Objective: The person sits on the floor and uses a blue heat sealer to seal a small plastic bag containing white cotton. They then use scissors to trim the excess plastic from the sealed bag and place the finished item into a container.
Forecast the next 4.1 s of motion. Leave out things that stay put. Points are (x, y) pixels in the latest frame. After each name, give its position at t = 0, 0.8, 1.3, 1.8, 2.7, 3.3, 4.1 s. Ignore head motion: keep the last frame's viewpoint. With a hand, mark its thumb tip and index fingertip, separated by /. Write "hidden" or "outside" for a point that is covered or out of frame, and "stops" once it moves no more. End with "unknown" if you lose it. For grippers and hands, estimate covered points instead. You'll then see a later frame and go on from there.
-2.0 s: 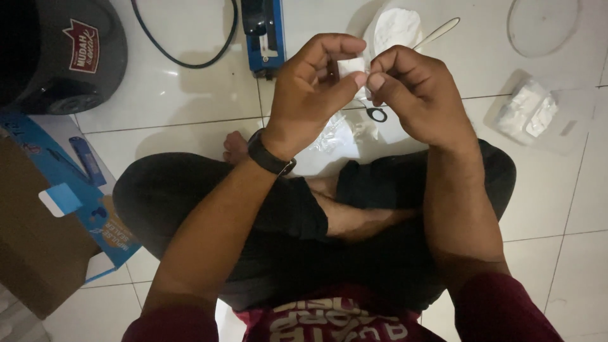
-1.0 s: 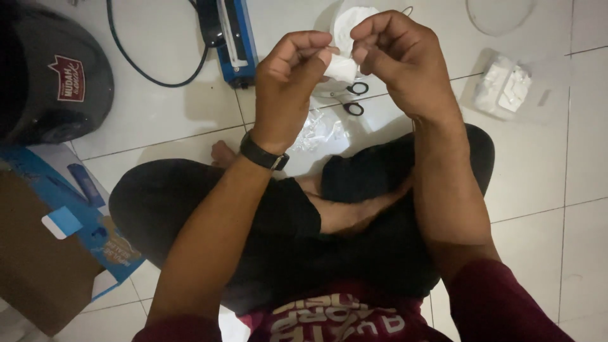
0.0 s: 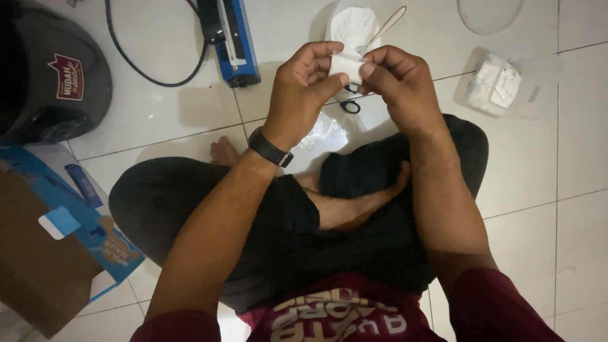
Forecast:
small empty clear plastic bag: hidden hidden hidden (315, 110) (331, 86) (337, 75) (342, 73)
left hand: (349, 78)/(343, 48) (334, 76)/(331, 52) (306, 102)/(307, 91) (297, 112)/(299, 110) (329, 91)/(329, 79) (340, 74)/(337, 52) (337, 70)/(339, 57)
right hand: (362, 68)/(362, 71) (556, 86)/(562, 78) (350, 103)/(338, 90) (348, 117)/(342, 107) (336, 95)/(336, 79) (344, 69)/(344, 75) (342, 75)/(365, 56)

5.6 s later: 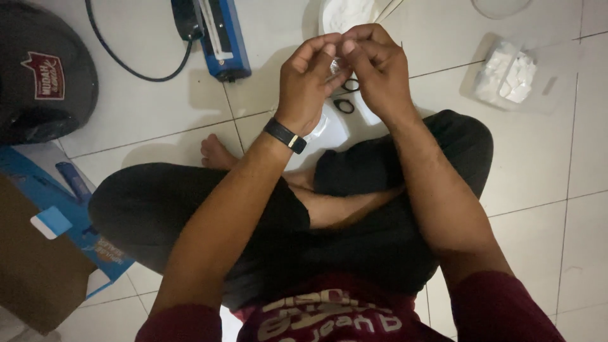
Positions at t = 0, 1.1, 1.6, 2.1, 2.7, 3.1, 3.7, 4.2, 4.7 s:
small empty clear plastic bag: (337, 63) (344, 45) (338, 49) (337, 46) (341, 45) (350, 42) (345, 42) (349, 49) (354, 49)
left hand: (331, 48)/(339, 39) (335, 40)/(345, 31) (331, 39)/(339, 29) (327, 35)/(334, 27) (334, 34)/(339, 23) (352, 48)/(344, 10) (349, 49)/(351, 28) (349, 47)/(340, 12) (356, 53)/(356, 31)
right hand: (346, 43)/(335, 55) (358, 35)/(347, 41) outside (387, 20)/(381, 14) (349, 41)/(350, 43) (358, 35)/(367, 45) (396, 18)/(386, 24) (361, 44)/(360, 48) (360, 43)/(367, 49)

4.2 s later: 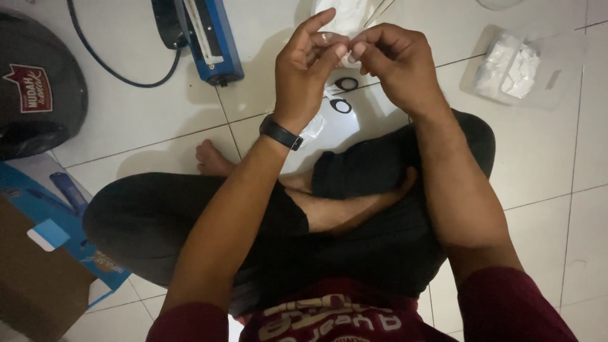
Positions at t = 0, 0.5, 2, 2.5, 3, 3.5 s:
left hand: (343, 49)/(333, 13) (351, 56)/(350, 32) (340, 48)/(339, 26) (336, 44)/(340, 32) (337, 47)/(343, 36) (342, 50)/(348, 38)
right hand: (356, 45)/(355, 49) (355, 45)/(363, 51) (356, 46)/(358, 43) (352, 51)/(353, 43) (351, 52)/(365, 20) (348, 60)/(343, 28)

